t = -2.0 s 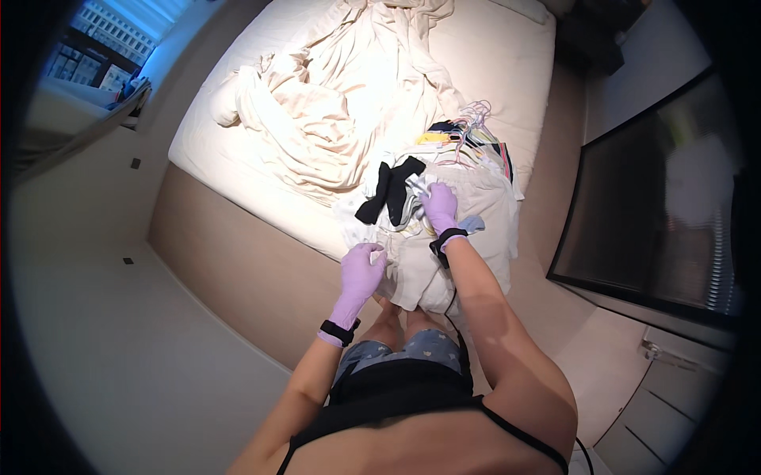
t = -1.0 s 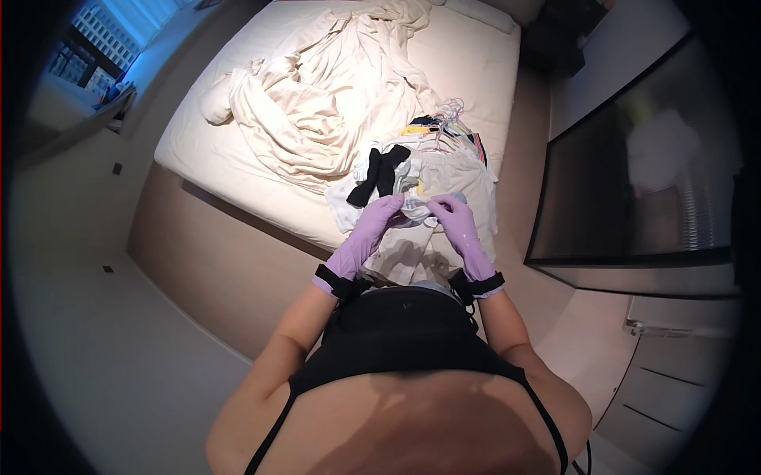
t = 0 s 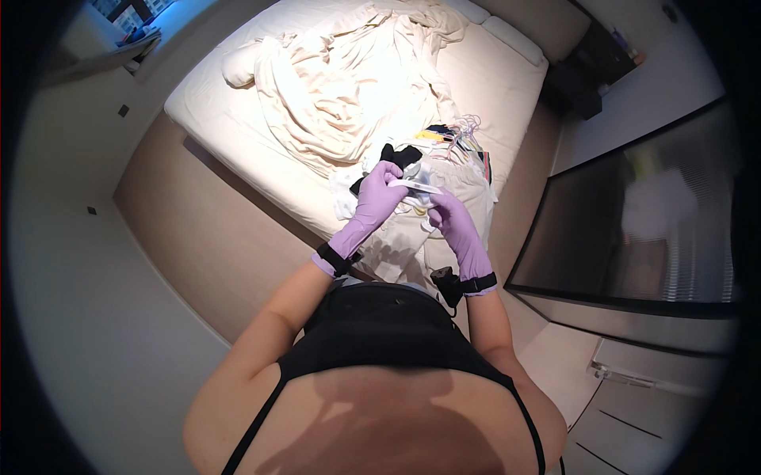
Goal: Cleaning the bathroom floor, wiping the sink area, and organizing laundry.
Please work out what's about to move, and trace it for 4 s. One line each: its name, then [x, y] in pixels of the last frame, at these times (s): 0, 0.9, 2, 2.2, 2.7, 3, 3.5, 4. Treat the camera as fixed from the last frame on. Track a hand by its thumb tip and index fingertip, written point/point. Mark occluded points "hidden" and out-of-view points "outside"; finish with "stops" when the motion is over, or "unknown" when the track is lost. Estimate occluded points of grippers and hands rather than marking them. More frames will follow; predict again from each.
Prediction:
blue and white sock: [415, 186] [416, 184] [419, 183] [427, 183] [425, 187] [449, 198] [443, 218] [428, 232]
left hand: [403, 188]/[400, 177] [411, 188]/[411, 188] [416, 182]/[423, 182] [415, 186]/[424, 186] [414, 181]/[427, 184] [412, 200]/[406, 202] [401, 193]/[403, 195] [383, 208]/[390, 212]
right hand: [433, 191]/[429, 185] [436, 190]/[434, 192] [456, 195]/[449, 193] [464, 196]/[454, 194] [458, 195]/[456, 187] [498, 193]/[488, 191] [494, 227]/[487, 227] [486, 226]/[476, 222]

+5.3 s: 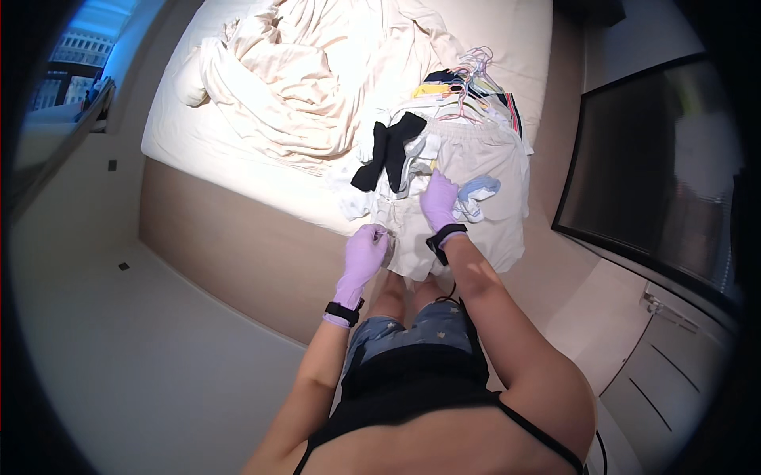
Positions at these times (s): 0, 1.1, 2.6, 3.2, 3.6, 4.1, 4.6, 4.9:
blue and white sock: [473, 199] [472, 199] [365, 217] [323, 230] [325, 228] [327, 205] [297, 208] [271, 220]
bundle of light-colored socks: [428, 166] [421, 220] [364, 235] [323, 243] [316, 242] [327, 224] [307, 223] [285, 234]
pair of black socks: [389, 151] [389, 151] [389, 151] [391, 147] [421, 150] [435, 171] stops
gray and white socks: [416, 165] [416, 165] [425, 201] [387, 205] [362, 209] [329, 213] [297, 201] [273, 210]
white socks: hidden hidden hidden [363, 144] [363, 144] [363, 144] [369, 128] [401, 169]
left hand: [385, 236]/[381, 232] [423, 208]/[429, 209] [365, 221]/[374, 211] [327, 238]/[327, 227] [323, 238]/[322, 224] [316, 213]/[335, 206] [282, 225]/[299, 213] [275, 233]/[293, 214]
right hand: [424, 189]/[438, 171] [474, 202]/[478, 183] [420, 206]/[416, 194] [374, 149]/[420, 140] [414, 177]/[455, 164] [403, 156]/[439, 146] [379, 137]/[398, 124] [417, 151]/[421, 142]

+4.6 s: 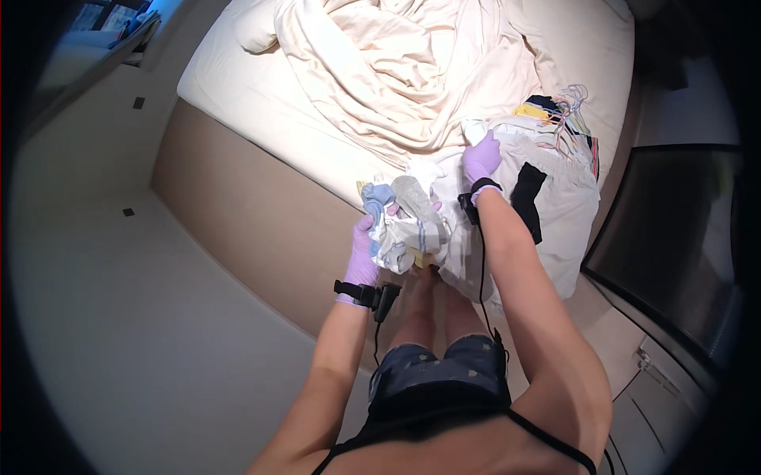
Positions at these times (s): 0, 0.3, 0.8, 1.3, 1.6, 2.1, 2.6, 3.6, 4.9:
blue and white sock: [377, 198] [346, 206] [414, 203] [505, 236] [464, 237] hidden hidden hidden hidden
bundle of light-colored socks: [403, 223] [381, 232] [436, 233] [481, 248] [473, 263] [462, 274] [591, 358] [638, 414] [651, 410]
pair of black socks: [527, 199] [527, 199] [527, 199] [527, 199] [527, 199] [524, 209] [616, 362] [630, 430] [651, 427]
gray and white socks: [411, 197] [388, 202] [459, 210] hidden hidden hidden hidden hidden hidden
white socks: [476, 132] [501, 186] [505, 204] [509, 274] [508, 279] hidden hidden hidden hidden
left hand: [368, 218]/[386, 206] [363, 227]/[388, 208] [411, 228]/[433, 208] [480, 251]/[486, 235] [469, 258]/[471, 243] [475, 265]/[471, 249] [601, 354]/[602, 343] [649, 404]/[644, 412] [660, 402]/[659, 405]
right hand: [469, 142]/[490, 134] [506, 168]/[509, 160] [511, 211]/[518, 200] [497, 252]/[509, 239] [502, 208]/[517, 199] [531, 211]/[540, 208] [609, 367]/[611, 351] [613, 444]/[622, 437] [642, 430]/[648, 429]

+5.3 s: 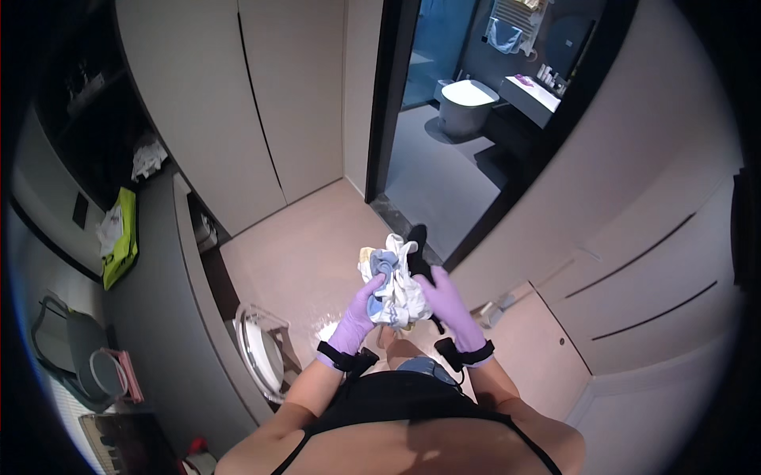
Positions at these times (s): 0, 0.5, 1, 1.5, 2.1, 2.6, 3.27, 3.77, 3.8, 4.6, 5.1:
bundle of light-colored socks: [394, 283] [360, 272] [319, 175] [296, 158] [363, 180] [327, 200] [280, 221] [277, 255] [278, 256] [266, 261] [264, 278]
pair of black socks: [419, 255] [392, 250] [348, 168] [320, 152] [361, 166] [336, 181] [299, 196] [287, 224] [288, 224] [280, 235] [279, 253]
gray wardrobe door with long black handle: [202, 113] [202, 113] [202, 113] [202, 113] [202, 113] [202, 113] [202, 113] [202, 113] [202, 113] [270, 94] [271, 100]
left hand: [379, 278]/[394, 271] [352, 276]/[360, 265] [295, 169]/[306, 161] [284, 151]/[276, 145] [368, 170]/[336, 165] [322, 188]/[293, 184] [283, 219]/[267, 218] [274, 255]/[256, 261] [276, 253]/[257, 260] [260, 258]/[245, 257] [260, 278]/[246, 272]
right hand: [404, 305]/[408, 282] [376, 280]/[378, 254] [500, 160]/[503, 151] [500, 74]/[504, 63] [483, 24]/[489, 14] [495, 23]/[496, 10] [410, 92]/[401, 82] [292, 83]/[284, 83] [291, 84]/[284, 84] [323, 102]/[321, 101] [289, 177]/[285, 174]

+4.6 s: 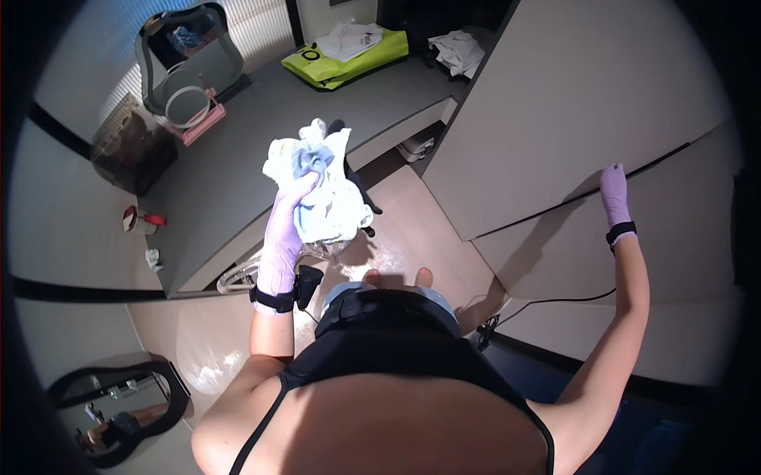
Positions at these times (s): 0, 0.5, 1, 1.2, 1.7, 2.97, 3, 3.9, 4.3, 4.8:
bundle of light-colored socks: [319, 186] [316, 194] [313, 206] [314, 200] [338, 185] [387, 189] [388, 191] [535, 170] [578, 146] [608, 128]
pair of black socks: [359, 190] [349, 202] [349, 212] [351, 205] [371, 206] [432, 240] [430, 242] [629, 231] [723, 270] hidden
gray wardrobe door with long black handle: [571, 101] [554, 91] [410, 13] [360, 3] stops
plain gray wardrobe door: [660, 232] [660, 232] [660, 232] [660, 232] [692, 239] hidden hidden hidden hidden hidden
left hand: [310, 177]/[318, 161] [310, 190]/[320, 171] [303, 205]/[315, 182] [305, 199]/[320, 179] [329, 187]/[359, 164] [361, 151]/[426, 175] [359, 153]/[425, 178] [525, 151]/[539, 149] [572, 120]/[580, 130] [589, 87]/[604, 103]
right hand: [603, 176]/[603, 171] [467, 171]/[470, 164] [344, 114]/[334, 99] [490, 111]/[489, 105] [613, 177]/[619, 172] [488, 415]/[512, 402] [483, 392]/[511, 376] [619, 244]/[616, 229] [723, 266]/[722, 268] [680, 243]/[683, 239]

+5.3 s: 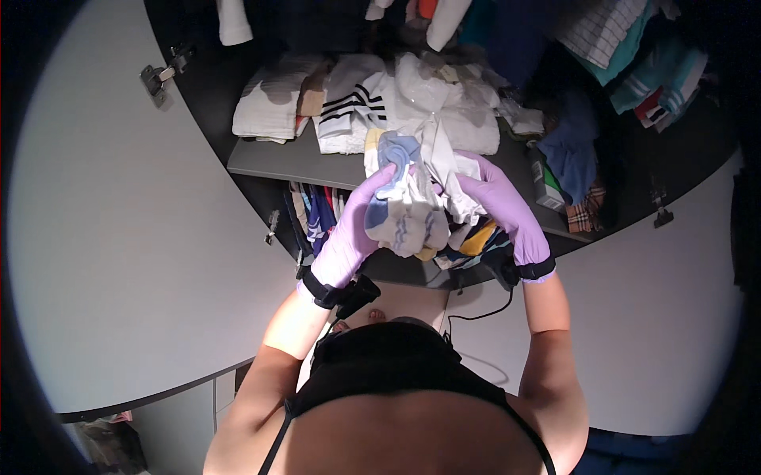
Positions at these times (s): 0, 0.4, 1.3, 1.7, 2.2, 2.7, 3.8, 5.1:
bundle of light-colored socks: [416, 192] [402, 186] [510, 141] outside outside [456, 36] [514, 48] hidden
left hand: [388, 166]/[414, 165] [380, 169]/[407, 165] [548, 173]/[547, 144] [504, 8]/outside outside [477, 58]/[471, 26] [519, 62]/[501, 62] [506, 52]/[508, 60]
right hand: [449, 180]/[444, 156] [431, 184]/[427, 167] [552, 123]/[543, 115] [531, 61]/[522, 56] [445, 6]/outside [482, 51]/[469, 39] [559, 88]/[556, 81] [489, 34]/[490, 22]

